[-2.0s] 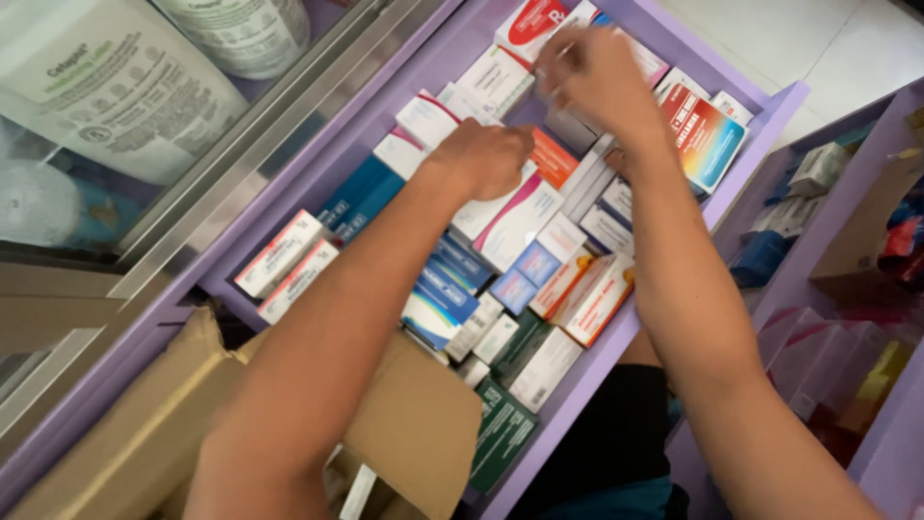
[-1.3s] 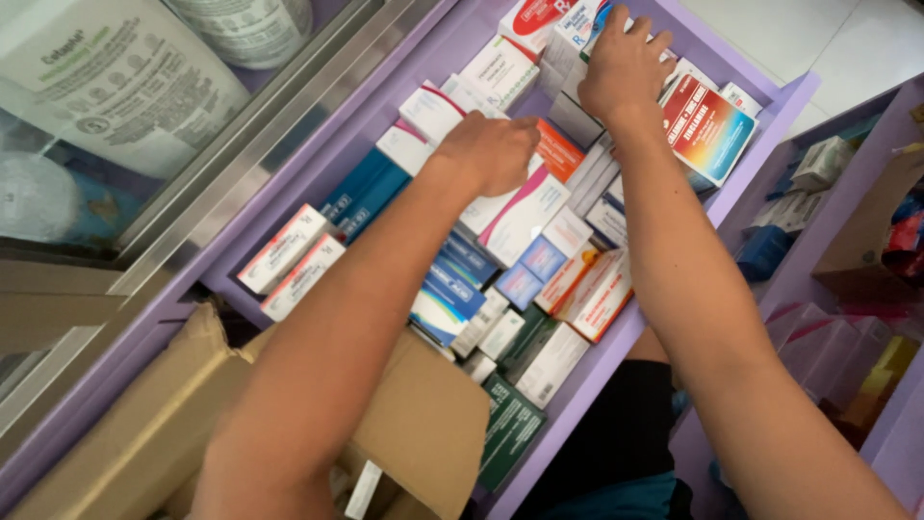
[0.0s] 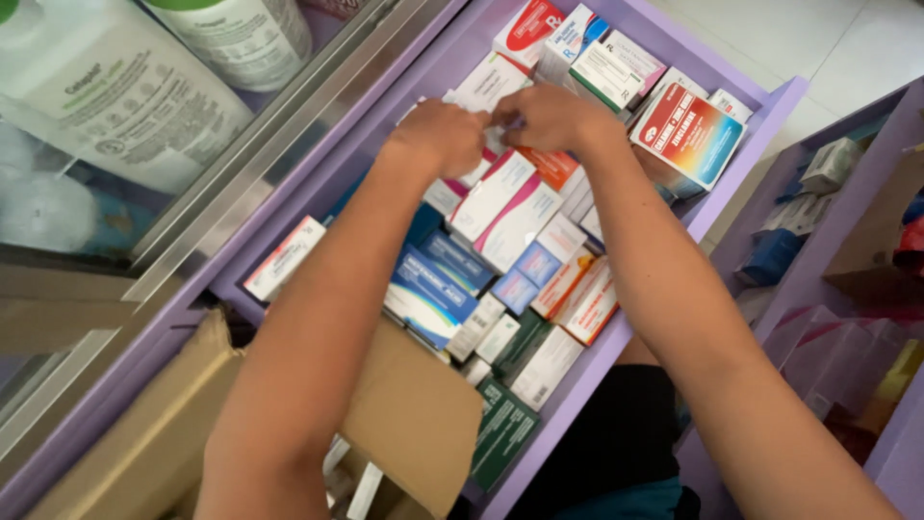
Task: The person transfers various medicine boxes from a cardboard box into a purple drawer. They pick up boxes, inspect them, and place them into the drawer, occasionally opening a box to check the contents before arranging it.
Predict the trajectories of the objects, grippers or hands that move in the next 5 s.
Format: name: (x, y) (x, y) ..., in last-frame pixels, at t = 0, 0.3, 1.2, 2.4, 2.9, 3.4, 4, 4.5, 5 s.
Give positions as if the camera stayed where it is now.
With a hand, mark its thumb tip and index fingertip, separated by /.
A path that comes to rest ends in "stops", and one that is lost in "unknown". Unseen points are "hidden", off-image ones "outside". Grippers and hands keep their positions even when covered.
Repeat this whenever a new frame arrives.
white and teal Rx medicine box: hidden hidden outside outside outside (146, 347) (541, 40) (541, 56) (554, 78)
left hand: (472, 139)/(480, 130) (491, 159)/(491, 128) outside outside outside (201, 374)/(96, 297) (548, 64)/outside (527, 94)/(509, 9) (517, 115)/(511, 95)
right hand: (509, 142)/(502, 124) (509, 143)/(491, 127) (229, 300)/(223, 300) outside/(206, 483) outside (248, 280)/(180, 188) outside (535, 88)/(559, 5) (545, 89)/(586, 25)

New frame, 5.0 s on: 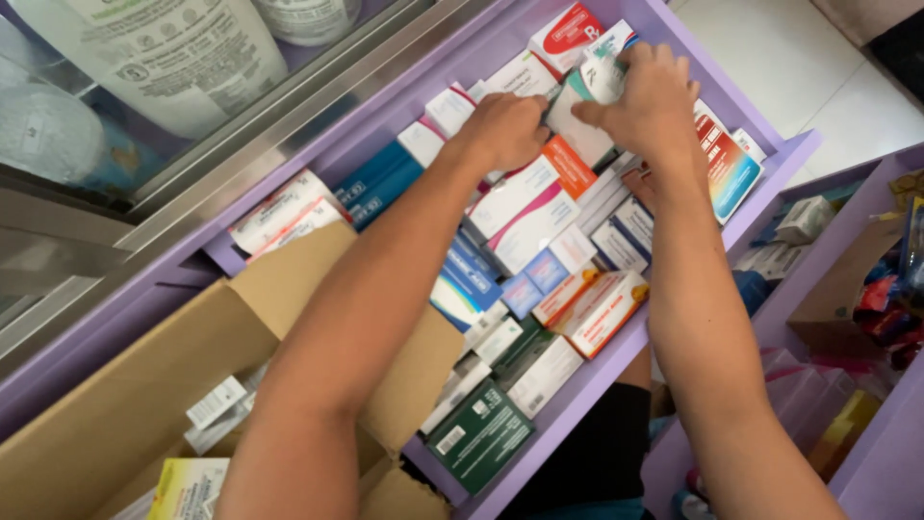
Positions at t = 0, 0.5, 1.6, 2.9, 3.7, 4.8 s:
white and teal Rx medicine box: (589, 104) (593, 117) (588, 135) stops
left hand: (546, 132)/(542, 112) (547, 124)/(568, 90) (544, 134)/(572, 103) (541, 142)/(562, 138) stops
right hand: (577, 113)/(625, 60) (596, 84)/(633, 55) (590, 126)/(596, 105) (642, 88)/(642, 63) (627, 111)/(635, 57) (634, 62)/(647, 54)

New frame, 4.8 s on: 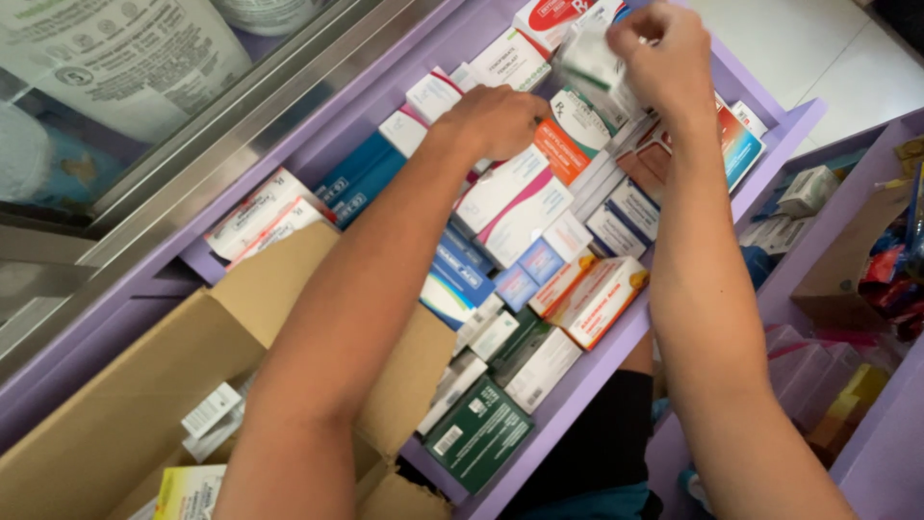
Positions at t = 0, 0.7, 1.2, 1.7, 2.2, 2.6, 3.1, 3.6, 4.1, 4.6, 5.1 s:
white and teal Rx medicine box: (580, 121) (580, 121) (580, 121) (590, 143) hidden hidden hidden hidden hidden hidden hidden
white medicine box with dark green stripe: (596, 69) (609, 75) (599, 71) (630, 53) stops
bunch of slim white and blue medicine boxes: hidden hidden hidden hidden hidden hidden (300, 390) (300, 390) (311, 396) (297, 401) (285, 405)
left hand: (522, 123)/(548, 117) (525, 123)/(549, 119) (528, 122)/(550, 115) (515, 125)/(517, 117) (518, 114)/(514, 114) (540, 67)/(548, 63) (249, 446)/(267, 395) (248, 496)/(244, 488) (304, 491)/(284, 459) (244, 462)/(234, 430) outside/(313, 443)
right hand: (621, 33)/(634, 23) (604, 75)/(627, 25) (598, 75)/(608, 35) (567, 110)/(544, 104) (557, 109)/(557, 106) (547, 111)/(546, 100) (478, 49)/(475, 41) (201, 436)/(208, 411) (327, 423)/(312, 396) (297, 413)/(302, 396) (318, 402)/(277, 381)

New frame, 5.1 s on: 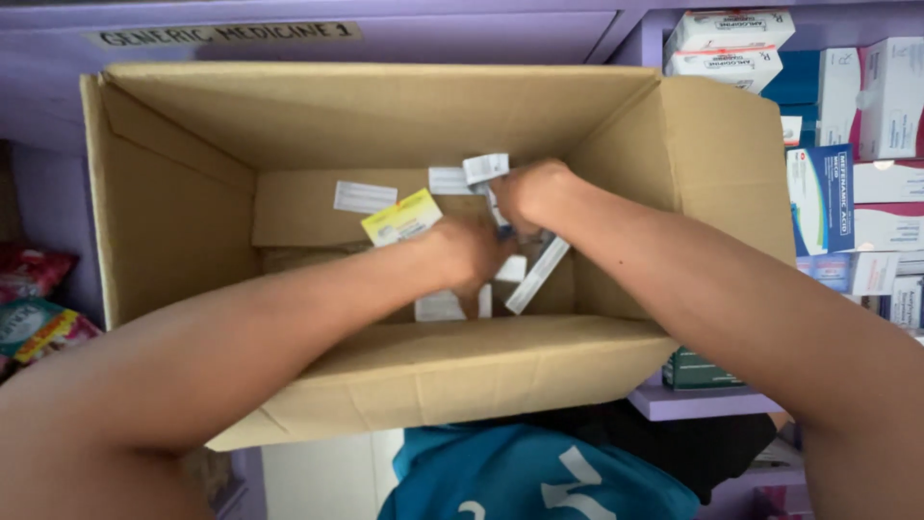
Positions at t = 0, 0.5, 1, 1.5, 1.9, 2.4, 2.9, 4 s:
bunch of slim white and blue medicine boxes: (501, 211) (523, 224) (515, 214) (492, 201) (506, 171) outside outside outside
slim white and blue medicine box: (537, 274) (537, 274) (556, 306) (546, 268) (506, 260) outside outside outside
small white Rx box with teal edge: (511, 269) (511, 269) (538, 280) (528, 248) (537, 246) (729, 56) outside outside
left hand: (465, 320)/(508, 250) (488, 319)/(531, 252) (507, 317)/(556, 307) (511, 295)/(564, 276) (484, 252)/(528, 237) (681, 76)/outside outside outside
right hand: (526, 230)/(503, 193) (538, 233)/(512, 192) (523, 209)/(507, 173) (505, 198)/(489, 171) (524, 189)/(521, 162) outside outside outside

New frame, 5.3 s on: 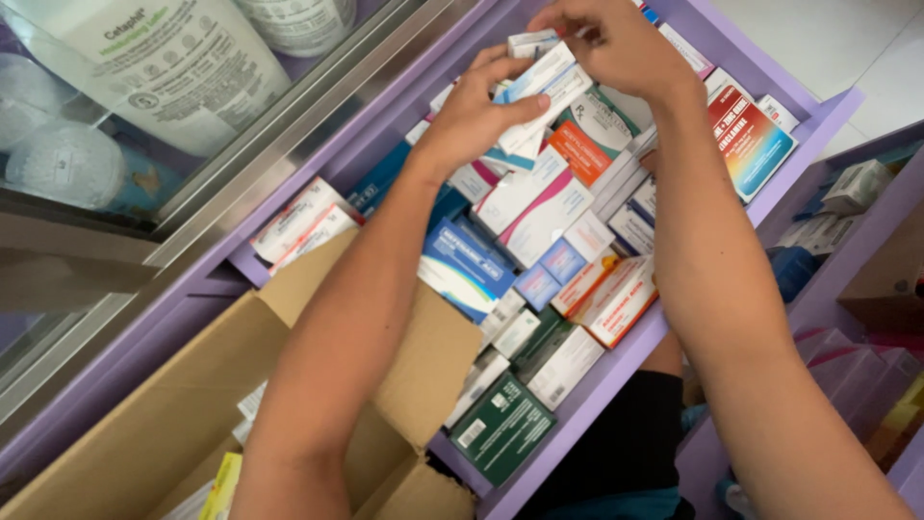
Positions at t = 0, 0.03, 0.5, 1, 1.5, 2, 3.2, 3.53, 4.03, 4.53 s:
bunch of slim white and blue medicine boxes: (536, 45) (537, 45) (524, 42) (529, 50) (559, 44) (556, 94) (570, 80) (589, 102) (605, 96) (621, 91)
slim white and blue medicine box: (546, 84) (545, 84) (533, 84) (542, 92) (533, 91) (520, 78) (573, 84) (592, 105) (608, 99) (624, 94)
small white Rx box with teal edge: (517, 144) (517, 144) (511, 141) (521, 149) (510, 147) (503, 137) (517, 94) (514, 99) (505, 84) (510, 85)
left hand: (546, 99)/(533, 61) (546, 101)/(534, 62) (536, 97)/(527, 67) (544, 105)/(533, 70) (532, 103)/(521, 78) (519, 84)/(502, 65) (515, 93)/(491, 41) (512, 89)/(500, 51) (498, 72)/(486, 30) (493, 100)/(497, 37)
right hand: (570, 47)/(540, 26) (565, 50)/(539, 31) (560, 101)/(563, 48) (548, 43)/(544, 12) (564, 37)/(560, 35) (575, 74)/(559, 63) (569, 35)/(579, 18) (563, 51)/(560, 45) unknown

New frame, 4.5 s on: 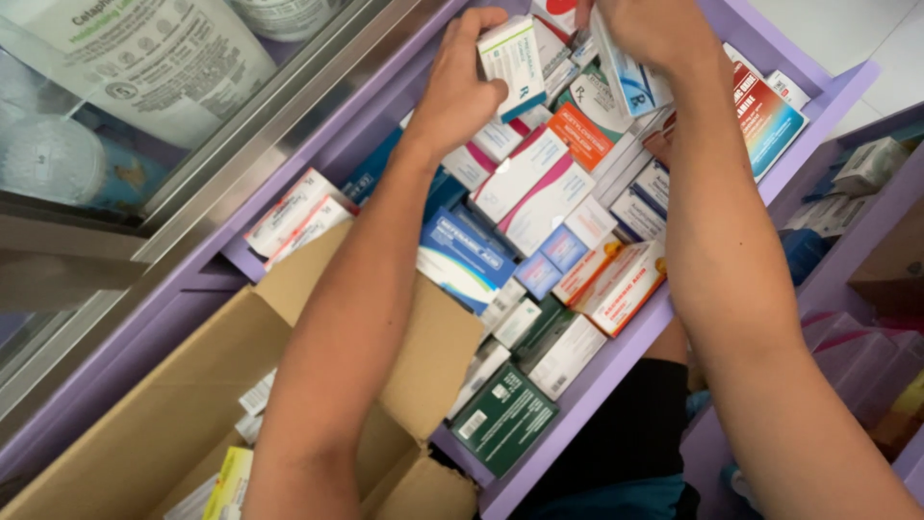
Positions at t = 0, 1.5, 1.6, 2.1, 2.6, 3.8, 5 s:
bunch of slim white and blue medicine boxes: (630, 72) (573, 80) (572, 65) (528, 23) (514, 14) (528, 12) hidden
slim white and blue medicine box: (632, 75) (576, 83) (575, 68) (528, 23) (514, 14) (528, 12) hidden
small white Rx box with teal edge: (513, 68) (514, 84) (515, 84) (517, 85) (517, 86) (519, 95) (535, 17)
left hand: (495, 84)/(499, 17) (516, 98)/(512, 22) (518, 98)/(508, 36) (519, 114)/(505, 54) (520, 115)/(514, 48) (516, 106)/(509, 52) (531, 35)/outside
right hand: (602, 3)/(582, 20) (533, 25)/(544, 13) (563, 1)/(563, 9) (557, 24)/(557, 0) (522, 31)/outside outside (508, 55)/(502, 23)

